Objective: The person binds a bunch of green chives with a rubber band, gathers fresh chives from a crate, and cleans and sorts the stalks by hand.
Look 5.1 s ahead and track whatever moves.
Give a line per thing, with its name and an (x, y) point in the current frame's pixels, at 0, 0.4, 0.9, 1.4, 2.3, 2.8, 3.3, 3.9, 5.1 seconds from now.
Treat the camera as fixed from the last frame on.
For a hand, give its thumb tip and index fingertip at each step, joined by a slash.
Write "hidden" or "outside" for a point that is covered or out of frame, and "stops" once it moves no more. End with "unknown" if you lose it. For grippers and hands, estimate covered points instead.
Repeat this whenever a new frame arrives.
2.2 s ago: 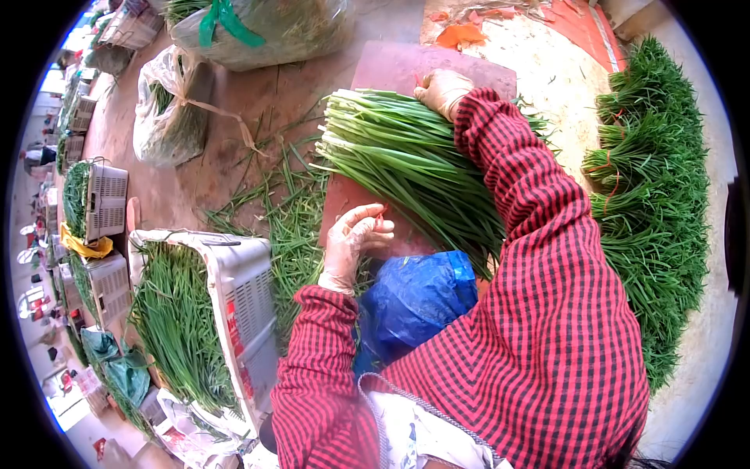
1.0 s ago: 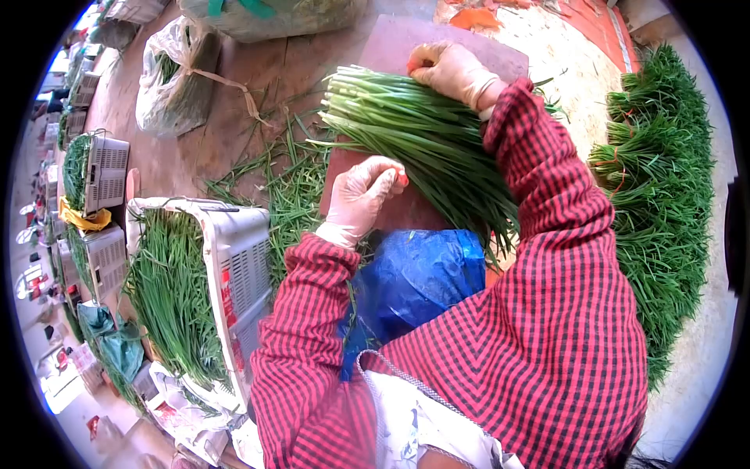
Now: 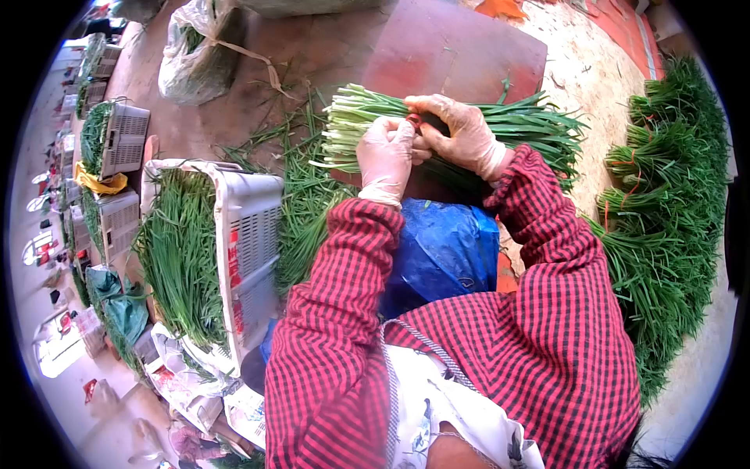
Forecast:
large bunch of green chives: (451, 135) (432, 141) (437, 138) (448, 138) (481, 122) (449, 70) (528, 95) (427, 105) (447, 46)
red plastic tie: (414, 121) (404, 116) (407, 117) (412, 124) (422, 140) (414, 112) (399, 129) (385, 147) hidden
left hand: (411, 120)/(412, 128) (395, 120)/(400, 130) (402, 121)/(409, 128) (392, 104)/(380, 83) (408, 187)/(404, 101) (420, 158)/(409, 109) (432, 197)/(422, 111) (383, 190)/(345, 150) (394, 132)/(371, 99)
right hand: (420, 124)/(413, 104) (407, 123)/(401, 109) (411, 110)/(409, 106) (405, 101)/(409, 100) (427, 79)/(424, 81) (415, 195)/(441, 127) (421, 183)/(414, 140) (400, 194)/(402, 196) (358, 172)/(348, 175)

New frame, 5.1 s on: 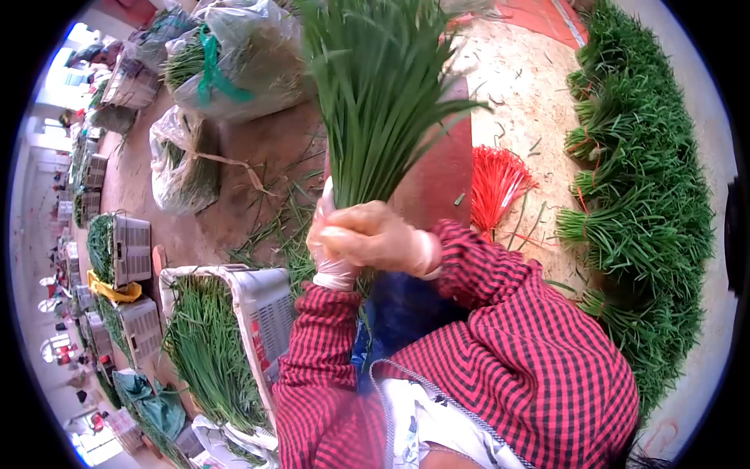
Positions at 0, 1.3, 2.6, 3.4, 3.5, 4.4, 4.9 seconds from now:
large bunch of green chives: (369, 123) (306, 331) (323, 400) (334, 396) (340, 396) (320, 398) (309, 412)
red plastic tie: hidden (303, 450) outside outside outside stops
left hand: (352, 203)/(328, 184) (299, 419)/(263, 428) outside outside (309, 468)/(304, 468) (321, 465)/outside outside/(321, 461)
right hand: (327, 239)/(323, 244) (307, 413)/(301, 402) (285, 454)/(268, 439) (285, 416)/(266, 407) (274, 397)/(256, 387) (276, 355)/(252, 338) (310, 384)/(298, 364)

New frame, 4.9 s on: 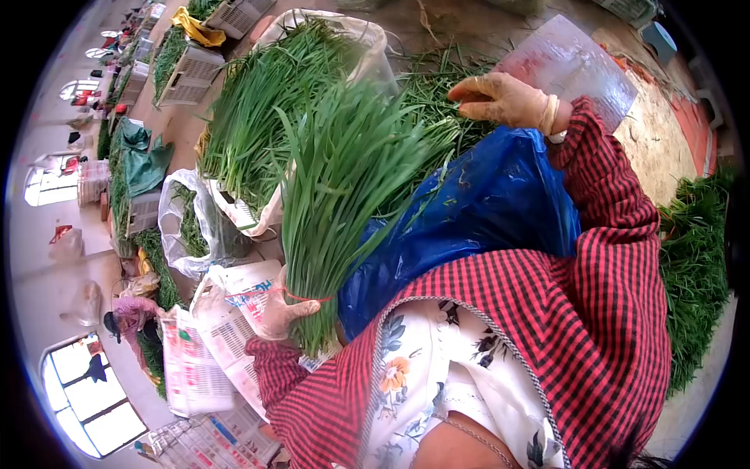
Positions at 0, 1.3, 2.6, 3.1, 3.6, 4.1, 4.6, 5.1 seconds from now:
large bunch of green chives: (334, 205) (647, 269) (632, 278) stops
red plastic tie: hidden hidden hidden hidden hidden hidden (585, 131) (518, 80)
bundle of red plastic ties: hidden (559, 156) (559, 156) (559, 156) (559, 156) (589, 155) (571, 171) (578, 168)
left hand: (319, 307)/(307, 264) (609, 199)/(633, 170) (396, 85)/(400, 83) (410, 82)/(412, 80) (453, 69)/(453, 65) (579, 170)/(589, 167) (604, 132)/(597, 140) (536, 92)/(531, 67)
right hand: (460, 110)/(449, 95) (668, 267)/(676, 258) (654, 281)/(655, 287) (620, 238)/(622, 230) (547, 187)/(539, 189) (573, 171)/(571, 167) (535, 197)/(534, 198) (616, 242)/(613, 241)

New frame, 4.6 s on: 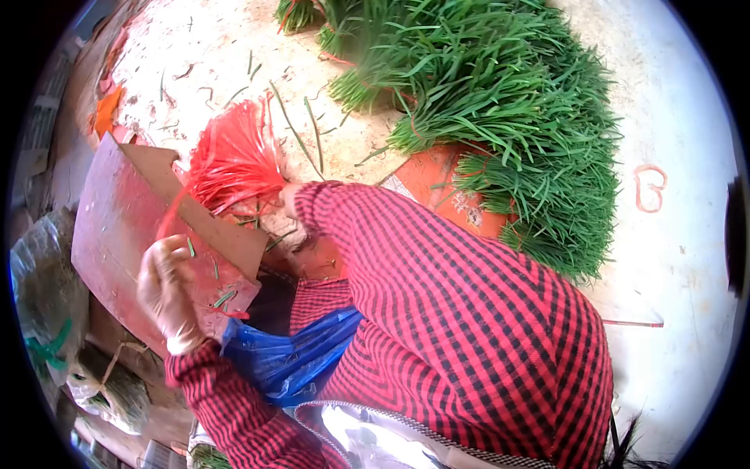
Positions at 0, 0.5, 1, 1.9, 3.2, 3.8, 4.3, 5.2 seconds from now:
red plastic tie: (171, 218) (143, 273) stops
left hand: (159, 245)/(174, 238) (155, 313)/(129, 310) (249, 404)/(242, 401) (265, 401)/(262, 401) outside outside outside outside
right hand: (276, 213)/(278, 208) (338, 180)/(336, 167) (536, 108)/(534, 91) (250, 462)/(235, 468) outside outside outside outside

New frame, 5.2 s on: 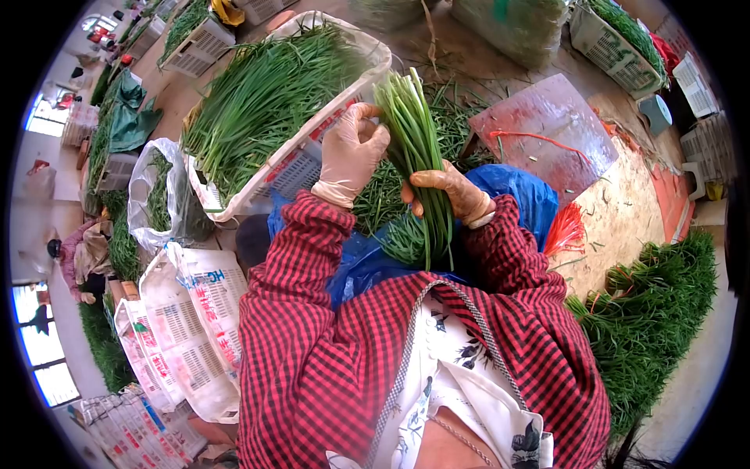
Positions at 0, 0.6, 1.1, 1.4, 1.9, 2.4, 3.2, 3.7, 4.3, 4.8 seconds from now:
small bunch of green chives: (422, 158) (450, 146) (438, 147) (468, 135) (588, 155) (555, 136) hidden hidden hidden hidden
red plastic tie: (539, 136) (539, 136) (539, 136) (539, 136) (541, 136) (522, 146) hidden hidden hidden hidden
left hand: (384, 129)/(383, 122) (315, 84)/(307, 72) (409, 102)/(409, 86) (355, 59)/(350, 56) (504, 144)/(505, 126) (502, 162)/(504, 149) (208, 195)/(192, 199) (202, 196)/(189, 197) unknown
right hand: (416, 175)/(406, 178) (457, 159)/(437, 157) (435, 163)/(410, 147) (475, 151)/(452, 138) (585, 154)/(589, 137) (545, 146)/(563, 131) (227, 155)/(205, 132) (198, 161)/(187, 145) (208, 139)/(205, 131) (200, 147)/(192, 137)

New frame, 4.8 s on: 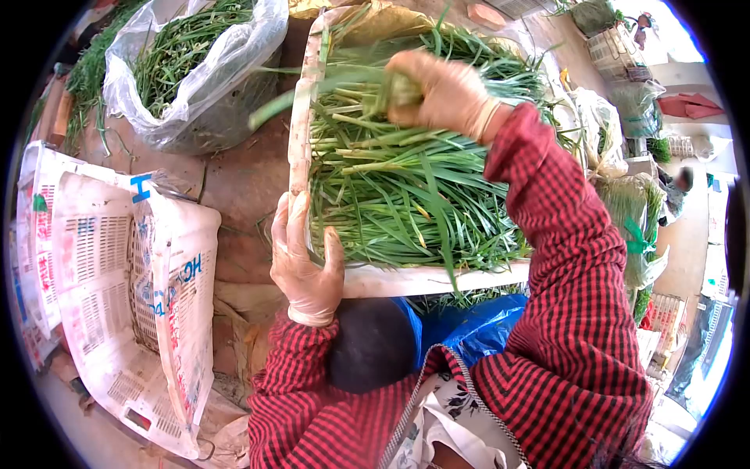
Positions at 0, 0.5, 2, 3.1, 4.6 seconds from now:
loose handful of long chives: (410, 91) (433, 147) (696, 266) (534, 364) (528, 387)
left hand: (330, 226)/(305, 198) (329, 229)/(306, 202) (436, 117)/(409, 79) (520, 338)/(527, 342) (478, 440)/(492, 418)
right hand: (393, 115)/(392, 74) (380, 209)/(358, 152) unknown

